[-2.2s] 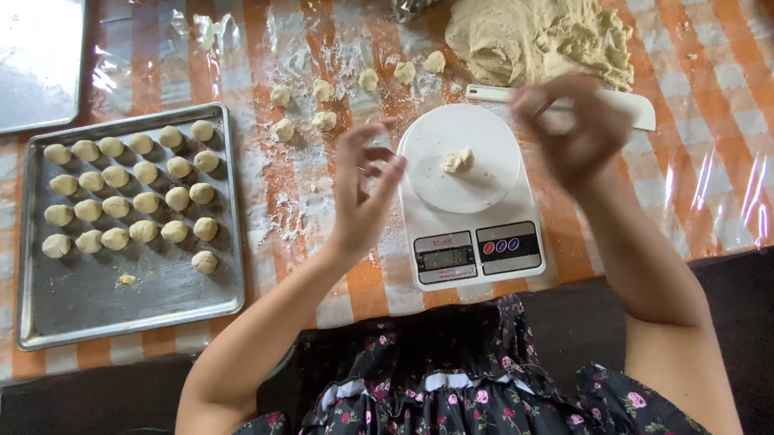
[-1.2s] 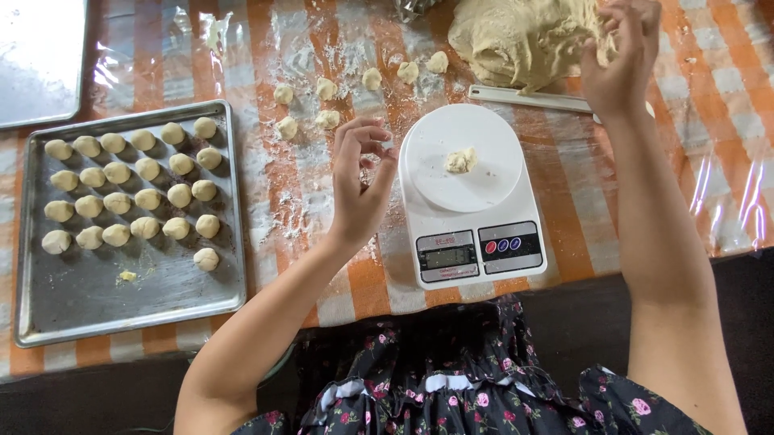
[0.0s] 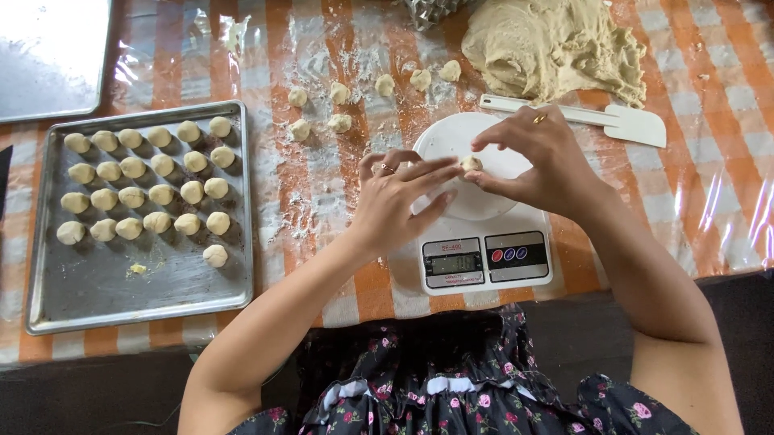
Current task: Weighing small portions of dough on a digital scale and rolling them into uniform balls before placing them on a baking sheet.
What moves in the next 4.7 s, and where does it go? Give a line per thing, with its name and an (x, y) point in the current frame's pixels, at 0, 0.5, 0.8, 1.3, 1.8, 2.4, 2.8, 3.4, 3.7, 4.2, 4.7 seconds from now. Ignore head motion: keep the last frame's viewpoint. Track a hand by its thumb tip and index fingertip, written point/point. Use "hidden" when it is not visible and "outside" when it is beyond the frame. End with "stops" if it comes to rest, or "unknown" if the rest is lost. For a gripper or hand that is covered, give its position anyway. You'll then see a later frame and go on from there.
small dough portion: (470, 166) (467, 168) (467, 168) (467, 168) (467, 171) (462, 187) (467, 196) (477, 165) (475, 165) (470, 178) (478, 168)
left hand: (446, 193)/(461, 172) (413, 161)/(421, 145) (418, 165)/(422, 150) (418, 166)/(422, 152) (416, 166)/(423, 152) (445, 198)/(451, 184) (445, 205)/(451, 207) (423, 189)/(437, 172) (417, 173)/(432, 163) (436, 197)/(458, 180) (441, 200)/(464, 172)
right hand: (470, 174)/(473, 150) (478, 156)/(489, 110) (504, 121)/(514, 95) (490, 136)/(495, 117) (465, 188)/(470, 164) (460, 201)/(451, 179) (461, 209)/(451, 192) (474, 177)/(470, 158) (461, 191)/(462, 147) (462, 184)/(461, 176) (464, 177)/(466, 164)

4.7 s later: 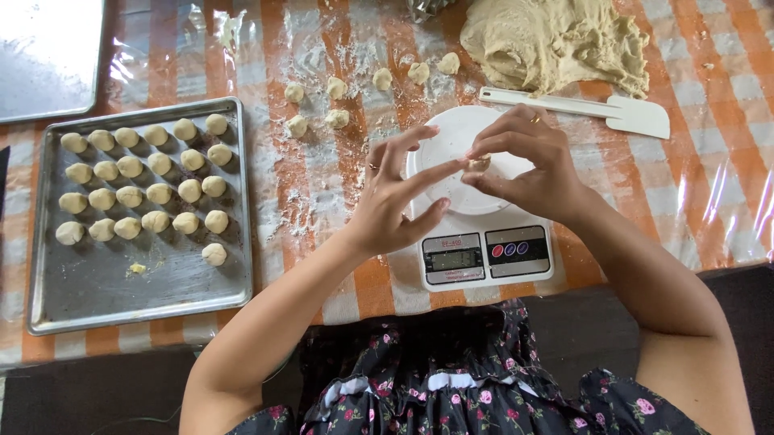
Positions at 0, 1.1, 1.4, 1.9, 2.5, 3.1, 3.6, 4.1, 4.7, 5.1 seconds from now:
small dough portion: (478, 163) (474, 160) (470, 164) (469, 183) (458, 184) (461, 179) (467, 183) (496, 142) (466, 160) (465, 158)
tiny dough scrap: hidden hidden hidden hidden hidden hidden hidden (437, 172) (423, 154) (442, 179)
left hand: (441, 196)/(464, 167) (425, 179)/(438, 162) (440, 185)/(448, 167) (442, 192)/(451, 193) (445, 188)/(447, 178) (430, 179)/(434, 163) (444, 192)/(449, 190) (433, 182)/(437, 175) (427, 167)/(424, 150) (441, 189)/(441, 175)
right hand: (464, 173)/(466, 159) (492, 157)/(487, 138) (466, 175)/(461, 152) (461, 197)/(455, 179) (445, 209)/(441, 171) (471, 183)/(461, 173) (460, 198)/(455, 180) (497, 159)/(481, 146) (476, 172)/(464, 160) (461, 195)/(458, 157)

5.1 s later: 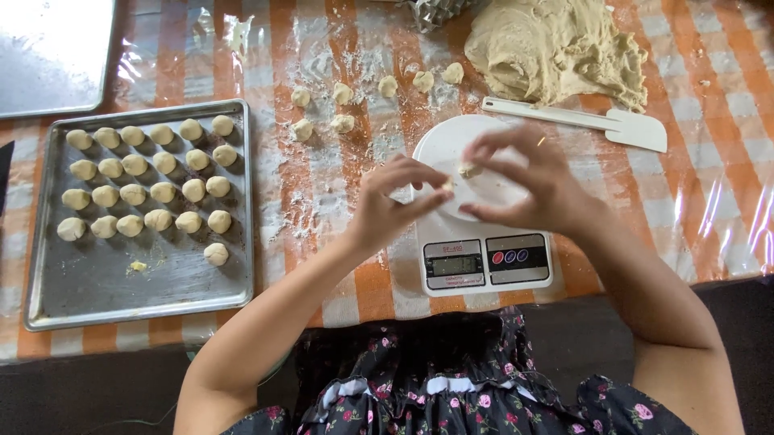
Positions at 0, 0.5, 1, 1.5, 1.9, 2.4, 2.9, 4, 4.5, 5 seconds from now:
small dough portion: (468, 169) (468, 169) (468, 169) (468, 169) (468, 169) (468, 169) (468, 169) (410, 111) (386, 122) (388, 120)
left hand: (446, 196)/(447, 182) (453, 217)/(443, 170) (456, 202)/(438, 177) (447, 191)/(438, 190) (436, 178)/(435, 172) (461, 210)/(450, 213) (471, 241)/(435, 235) (471, 258)/(466, 262) (460, 251)/(460, 255) (463, 234)/(479, 226)
right hand: (465, 202)/(464, 165) (464, 213)/(456, 217) (469, 209)/(468, 206) (615, 70)/(661, 11) (609, 90)/(627, 25) (605, 92)/(635, 31) (614, 83)/(636, 42) (413, 124)/(408, 103) (390, 134)/(377, 119) (526, 49)/(534, 26)

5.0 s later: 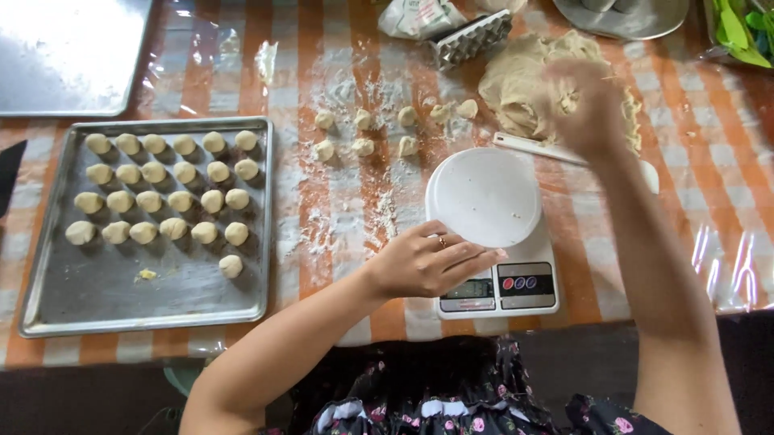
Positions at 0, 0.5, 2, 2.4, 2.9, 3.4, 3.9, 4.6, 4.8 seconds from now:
small dough portion: hidden hidden hidden (652, 124) (687, 130) outside (506, 192) (494, 205) (494, 205)
left hand: (482, 258)/(500, 252) (473, 250)/(489, 251) (470, 254)/(483, 249) (470, 257)/(481, 251) (466, 249)/(480, 245) (467, 251)/(479, 246) (461, 236)/(475, 235) (462, 229)/(474, 220) (460, 219)/(465, 219)
right hand: (538, 93)/(547, 74) (604, 117)/(603, 105) (612, 139)/(621, 127) (654, 110)/(648, 108) (662, 140)/(672, 128) outside (513, 204)/(501, 200) (554, 155)/(566, 128) (598, 143)/(614, 121)

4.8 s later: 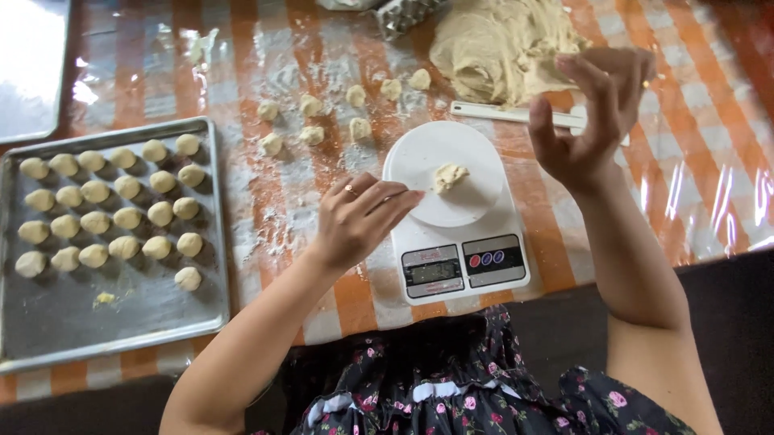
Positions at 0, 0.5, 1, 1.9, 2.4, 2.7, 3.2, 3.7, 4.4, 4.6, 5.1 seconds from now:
small dough portion: (450, 178) (450, 178) (450, 178) (454, 200) (468, 166) (438, 180) (447, 177) stops
tiny dough scrap: hidden hidden hidden (422, 215) (399, 171) (386, 169) (414, 186) (664, 6) hidden hidden hidden
left hand: (414, 197)/(417, 196) (411, 187)/(407, 189) (422, 210)/(385, 215) (429, 222)/(432, 210) (400, 187)/(404, 165) (380, 169)/(388, 160) (412, 191)/(386, 166) (376, 170)/(370, 174) (355, 160)/(354, 167) (355, 159)/(359, 191) (374, 160)/(378, 169)
right hand: (540, 97)/(555, 71) (515, 98)/(517, 84) (479, 150)/(475, 122) (435, 214)/(434, 201) (457, 177)/(448, 160) (438, 187)/(442, 187) (435, 203)/(443, 159) (668, 22)/(663, 6) (614, 50)/(611, 31) (612, 41)/(598, 57) (433, 180)/(441, 165)

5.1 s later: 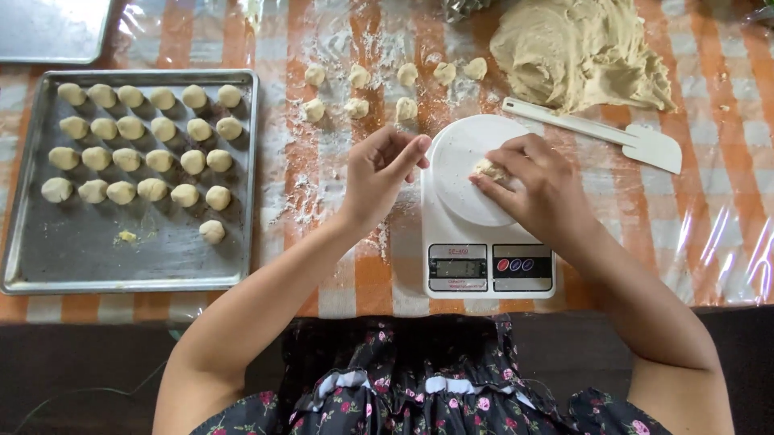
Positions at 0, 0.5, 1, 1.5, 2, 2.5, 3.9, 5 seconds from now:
small dough portion: (489, 170) (489, 171) (489, 171) (489, 171) (496, 169) (485, 197) (489, 172) (489, 172)
left hand: (425, 142)/(426, 153) (408, 141)/(416, 109) (406, 135)/(423, 129) (393, 130)/(389, 173) (418, 151)/(431, 137) (464, 206)/(471, 204) (460, 191)/(451, 162) (434, 162)/(441, 151)
right hand: (478, 174)/(489, 159) (513, 151)/(520, 135) (541, 131)/(541, 126) (529, 135)/(532, 132) (493, 182)/(493, 152) (469, 219)/(472, 183) (486, 199)/(487, 153) (664, 72)/(704, 22)

